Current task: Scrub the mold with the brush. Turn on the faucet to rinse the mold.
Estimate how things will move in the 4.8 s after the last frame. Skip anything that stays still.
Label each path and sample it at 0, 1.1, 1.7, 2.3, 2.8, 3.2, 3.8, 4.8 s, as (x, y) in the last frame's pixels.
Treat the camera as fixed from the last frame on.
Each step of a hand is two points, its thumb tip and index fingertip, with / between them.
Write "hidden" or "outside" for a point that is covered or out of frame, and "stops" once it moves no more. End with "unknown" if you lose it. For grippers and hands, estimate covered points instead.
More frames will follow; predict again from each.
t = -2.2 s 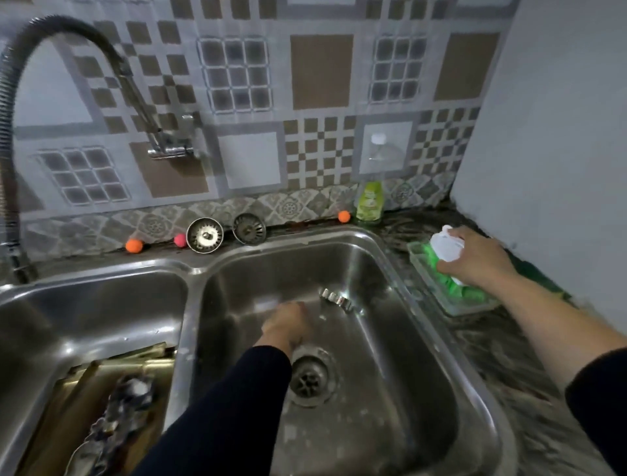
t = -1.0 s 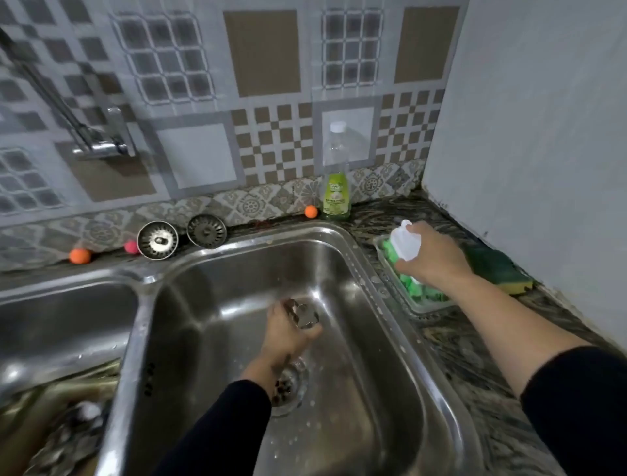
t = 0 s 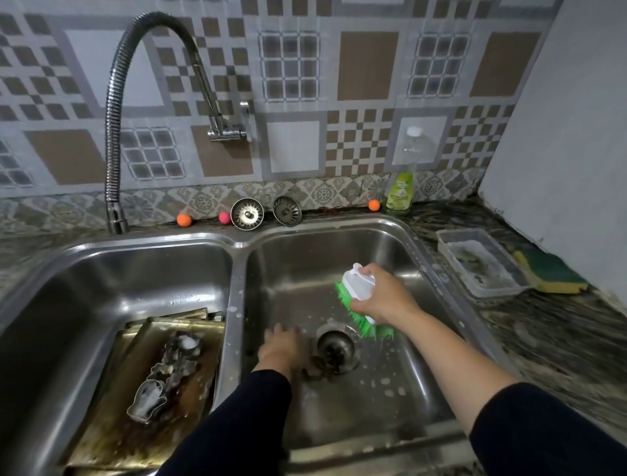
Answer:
white scrub brush with green bristles: (360, 298) (331, 283) (308, 286) (392, 312) (550, 350) (564, 360) (572, 369) hidden
round metal ring mold: (313, 366) (308, 268) (294, 276) (354, 292) (423, 310) (417, 319) (205, 363) (125, 398)
flexible chrome faucet spout: (114, 113) (114, 113) (114, 113) (114, 113) (114, 113) (114, 113) (114, 113) (123, 121)
left hand: (307, 359)/(299, 330) (316, 276)/(321, 273) (308, 278)/(319, 292) (358, 287)/(369, 301) (429, 299)/(429, 310) (425, 313)/(427, 317) (205, 368)/(197, 370) (82, 177)/(122, 185)
right hand: (350, 302)/(359, 268) (326, 293)/(336, 257) (309, 283)/(323, 251) (376, 313)/(386, 274) (523, 347)/(534, 300) (523, 344)/(536, 302) (275, 377)/(268, 336) (194, 280)/(208, 259)

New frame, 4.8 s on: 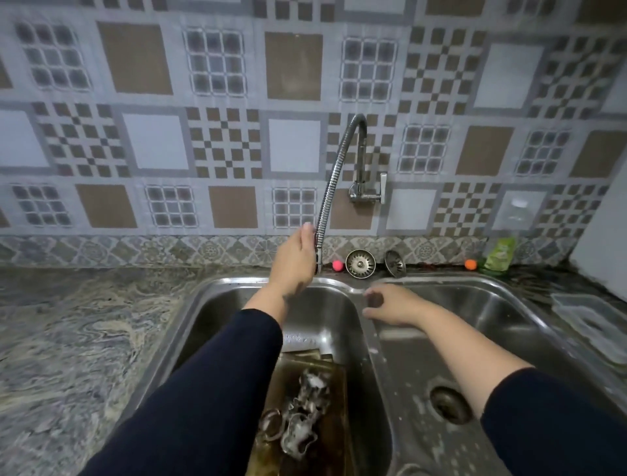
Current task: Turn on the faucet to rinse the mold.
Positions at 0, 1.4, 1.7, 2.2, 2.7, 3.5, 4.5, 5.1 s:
shaped metal cookie mold: hidden hidden hidden (297, 404) (305, 334) (301, 344) (395, 320) (472, 364)
flexible chrome faucet spout: (333, 182) (339, 170) (332, 182) stops
left hand: (307, 221)/(316, 228) (323, 221)/(338, 222) (310, 307)/(320, 302) (284, 403)/(293, 384) (297, 324)/(314, 337) (309, 359)/(292, 334) (371, 331)/(363, 307) (388, 346)/(372, 313)
right hand: (360, 313)/(361, 295) (353, 229)/(360, 209) (317, 329)/(308, 322) (303, 397)/(302, 398) (314, 331)/(303, 323) (313, 340)/(304, 331) (393, 333)/(398, 307) (467, 370)/(476, 359)

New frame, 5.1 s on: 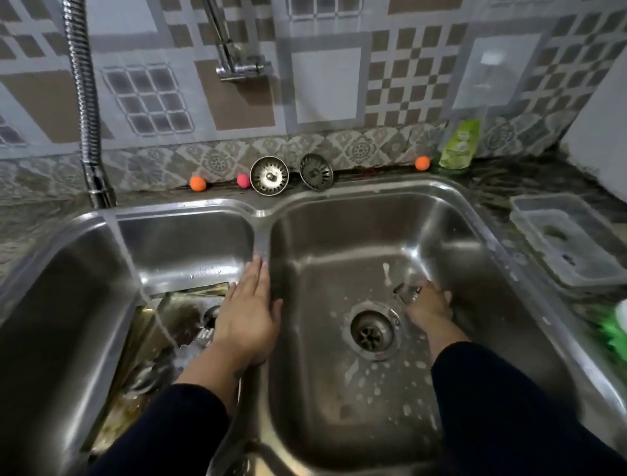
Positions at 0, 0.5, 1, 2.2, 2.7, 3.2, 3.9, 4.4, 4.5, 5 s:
small metal cookie mold: hidden hidden (163, 351) (132, 315) (123, 325) (120, 328) (336, 285) (417, 302) (417, 301) (404, 310)
left hand: (278, 292)/(262, 252) (278, 298)/(265, 259) (161, 371)/(177, 342) (148, 297)/(158, 299) (131, 310)/(132, 311) (135, 311)/(146, 311) (235, 275)/(244, 264) (274, 290)/(266, 255) (274, 290)/(266, 256) (254, 304)/(258, 273)
right hand: (399, 300)/(413, 287) (364, 308)/(371, 280) (181, 346)/(172, 320) (160, 309)/(163, 286) (161, 316)/(150, 315) (138, 333)/(145, 295) (330, 297)/(352, 277) (420, 314)/(425, 312) (413, 317)/(423, 310) (304, 300)/(317, 277)

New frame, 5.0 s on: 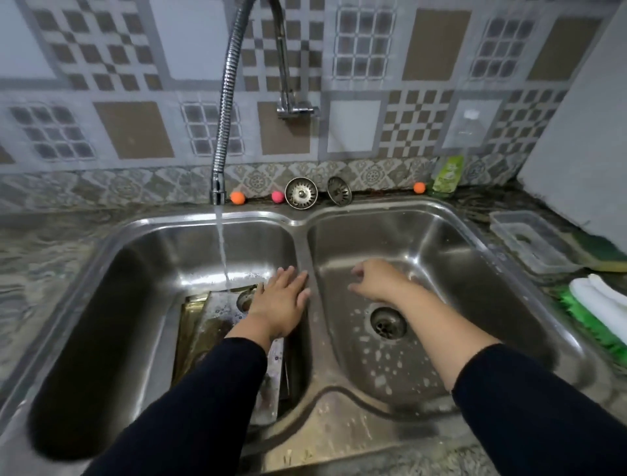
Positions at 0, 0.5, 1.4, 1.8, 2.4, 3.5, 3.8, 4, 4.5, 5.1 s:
circular metal cookie mold: (247, 300) (256, 305) (236, 299) (231, 287) (274, 259) (410, 276) stops
flower-shaped metal mold: hidden hidden hidden hidden (236, 350) hidden hidden hidden (224, 362) (220, 302)
left hand: (307, 289)/(304, 267) (231, 360)/(234, 331) (221, 289)/(243, 302) (200, 279)/(231, 286) (246, 258)/(260, 251) (318, 282)/(306, 252) (326, 282)/(310, 256) (286, 301)/(283, 276) (220, 375)/(221, 349) (215, 315)/(226, 300)
right hand: (348, 286)/(352, 270) (250, 325)/(238, 305) (218, 298)/(210, 306) (221, 281)/(212, 278) (262, 278)/(265, 235) (401, 274)/(412, 267) (366, 277)/(372, 263) (301, 282)/(304, 262) (242, 366)/(241, 353) (231, 302)/(225, 291)

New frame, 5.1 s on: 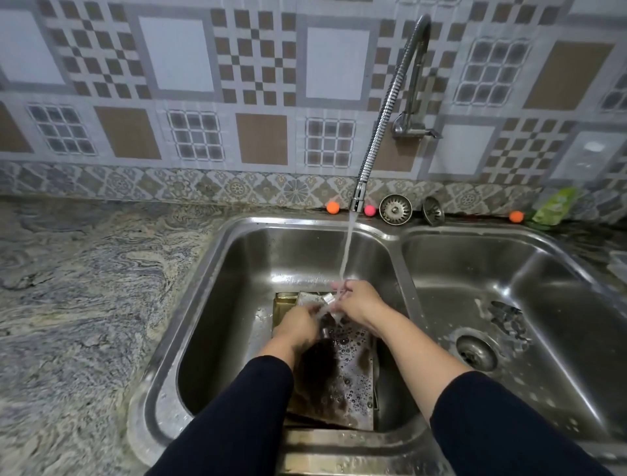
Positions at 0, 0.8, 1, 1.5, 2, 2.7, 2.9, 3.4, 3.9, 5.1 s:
round metal ring mold: hidden hidden hidden hidden (322, 332) (322, 332) (322, 332) (323, 328) (321, 324) (340, 306)
flower-shaped metal mold: (330, 302) (337, 301) (335, 295) (389, 265) (523, 327) (525, 329) stops
left hand: (318, 315)/(325, 303) (325, 296)/(336, 293) (320, 295)/(334, 282) (353, 274)/(355, 263) (438, 308)/(415, 276) (440, 308)/(419, 277) (430, 309)/(419, 286) (312, 334)/(312, 312) (307, 316)/(309, 318) (327, 298)/(337, 295)
right hand: (337, 304)/(330, 293) (342, 301)/(333, 290) (329, 310)/(321, 282) (380, 276)/(377, 252) (533, 336)/(528, 337) (519, 332)/(510, 313) (478, 311)/(473, 292) (335, 327)/(325, 314) (333, 318)/(326, 318) (348, 316)/(339, 297)

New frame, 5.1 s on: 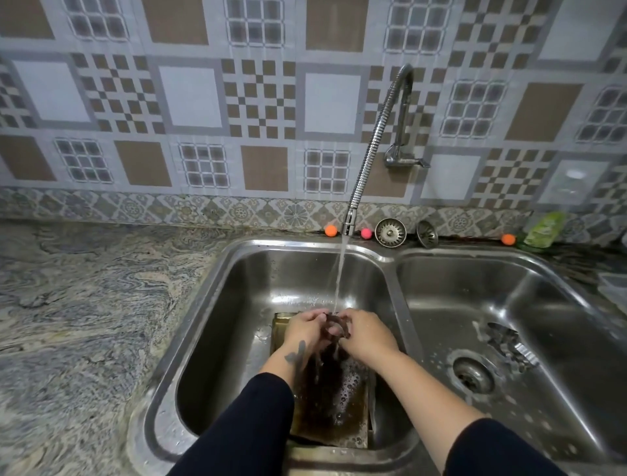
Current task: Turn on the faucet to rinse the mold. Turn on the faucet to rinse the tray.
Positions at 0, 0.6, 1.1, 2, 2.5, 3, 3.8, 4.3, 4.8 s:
round metal ring mold: (335, 325) (504, 347) (532, 372) hidden hidden hidden hidden hidden hidden
stained metal baking tray: (331, 383) (331, 383) (331, 383) (331, 383) (322, 379) (332, 372) (308, 308) (302, 298) (322, 315)
left hand: (323, 318)/(333, 315) (426, 313)/(410, 291) (427, 328)/(410, 292) (322, 349)/(316, 332) (307, 367)/(297, 342) (340, 339)/(332, 324) (274, 269)/(268, 245) (344, 287)/(346, 257) (294, 253)/(292, 245)
right hand: (343, 335)/(334, 316) (499, 363)/(500, 355) (537, 378)/(534, 374) (366, 332)/(364, 318) (346, 361)/(358, 362) (340, 301)/(344, 297) (327, 280)/(347, 267) (346, 241)/(342, 254) (369, 230)/(380, 217)

